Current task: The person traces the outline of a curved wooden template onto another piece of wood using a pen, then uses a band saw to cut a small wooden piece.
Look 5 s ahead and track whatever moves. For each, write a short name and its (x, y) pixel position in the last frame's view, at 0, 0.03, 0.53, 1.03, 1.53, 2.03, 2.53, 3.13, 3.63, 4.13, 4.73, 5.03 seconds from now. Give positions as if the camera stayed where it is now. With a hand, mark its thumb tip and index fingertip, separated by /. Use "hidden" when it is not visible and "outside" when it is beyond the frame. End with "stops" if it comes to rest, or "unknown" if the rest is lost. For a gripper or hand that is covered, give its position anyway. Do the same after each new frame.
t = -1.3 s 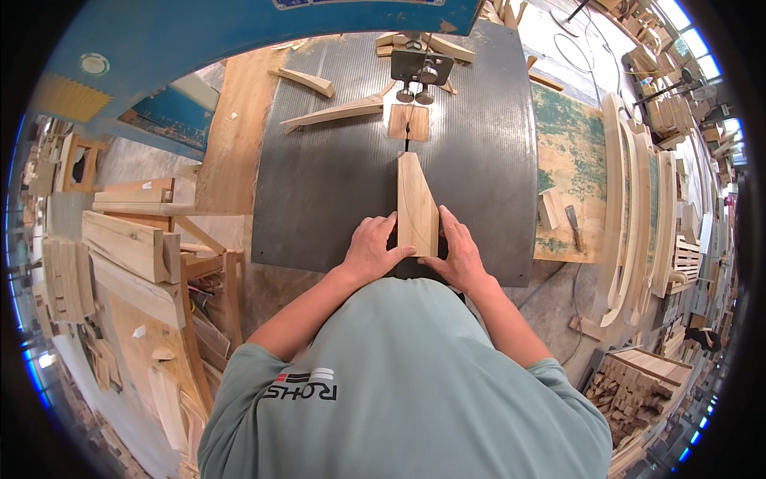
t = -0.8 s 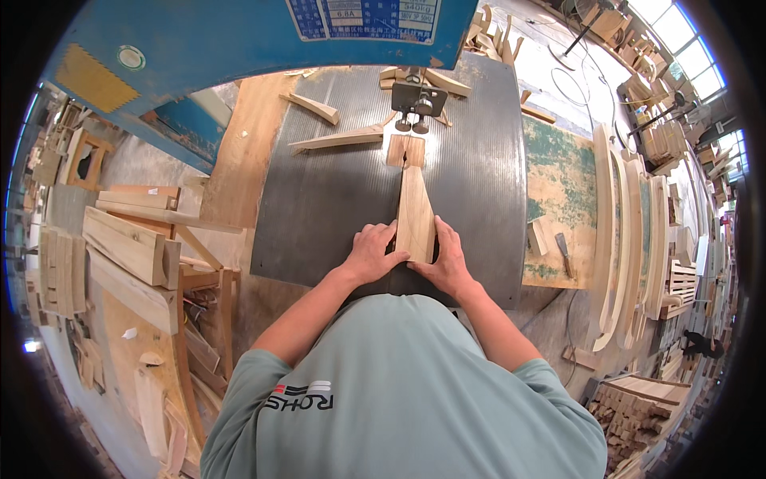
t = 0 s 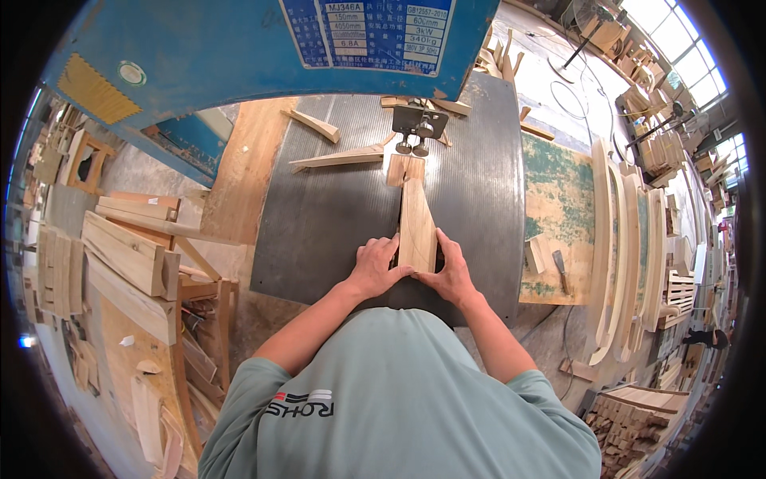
curved wooden workpiece: (416, 229) (417, 228) (417, 220) (417, 219) (417, 219) (417, 216) (416, 213) (414, 206) (414, 198) (415, 193) (414, 185) (415, 185)
left hand: (410, 269)/(400, 233) (410, 268)/(400, 232) (410, 267)/(401, 229) (411, 265)/(400, 228) (411, 264)/(400, 228) (412, 264)/(400, 228) (410, 260)/(399, 225) (404, 247)/(397, 212) (401, 234)/(394, 207) (395, 224)/(392, 215) (394, 210)/(390, 202) (395, 208)/(391, 202)
right hand: (415, 274)/(439, 228) (415, 273)/(438, 228) (416, 271)/(438, 225) (416, 270)/(438, 224) (416, 267)/(438, 221) (417, 268)/(439, 222) (416, 263)/(438, 218) (409, 253)/(435, 210) (410, 243)/(435, 201) (416, 238)/(435, 196) (418, 220)/(434, 187) (433, 191)/(434, 179)

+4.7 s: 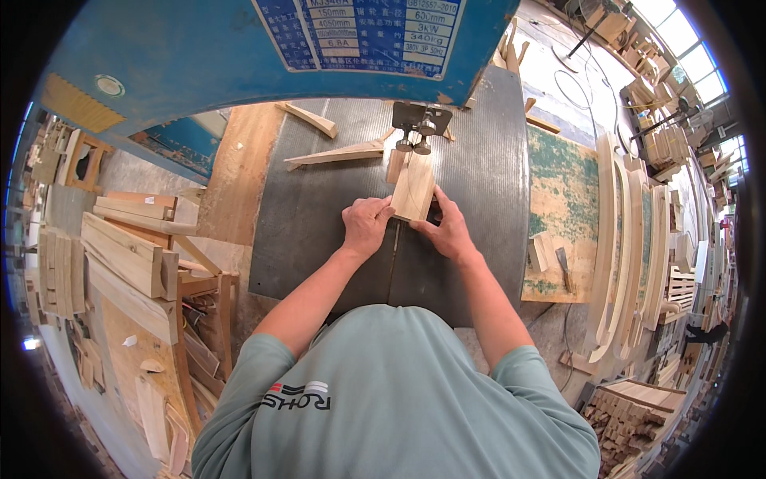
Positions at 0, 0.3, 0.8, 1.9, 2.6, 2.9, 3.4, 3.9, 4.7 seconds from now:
curved wooden workpiece: (415, 182) (417, 182) (415, 177) (416, 166) (421, 159) (424, 158) (433, 152) (434, 152) (446, 220)
long tapered wood offcut: (336, 153) (336, 153) (336, 153) (336, 153) (336, 153) (340, 143) (342, 134) (338, 131) (325, 132)
left hand: (395, 208)/(390, 199) (396, 206)/(391, 199) (393, 194)/(389, 193) (391, 175)/(383, 172) (388, 162)/(387, 161) (390, 158)/(387, 156) (394, 148)/(392, 149) (397, 142)/(393, 143) (314, 213)/(315, 212)
right hand: (420, 219)/(436, 184) (435, 188)/(436, 174) (434, 181)/(432, 170) (429, 170)/(432, 163) (430, 164)/(433, 162) (431, 161)/(433, 161) (431, 160)/(437, 166) (432, 157)/(438, 165) (456, 235)/(457, 227)

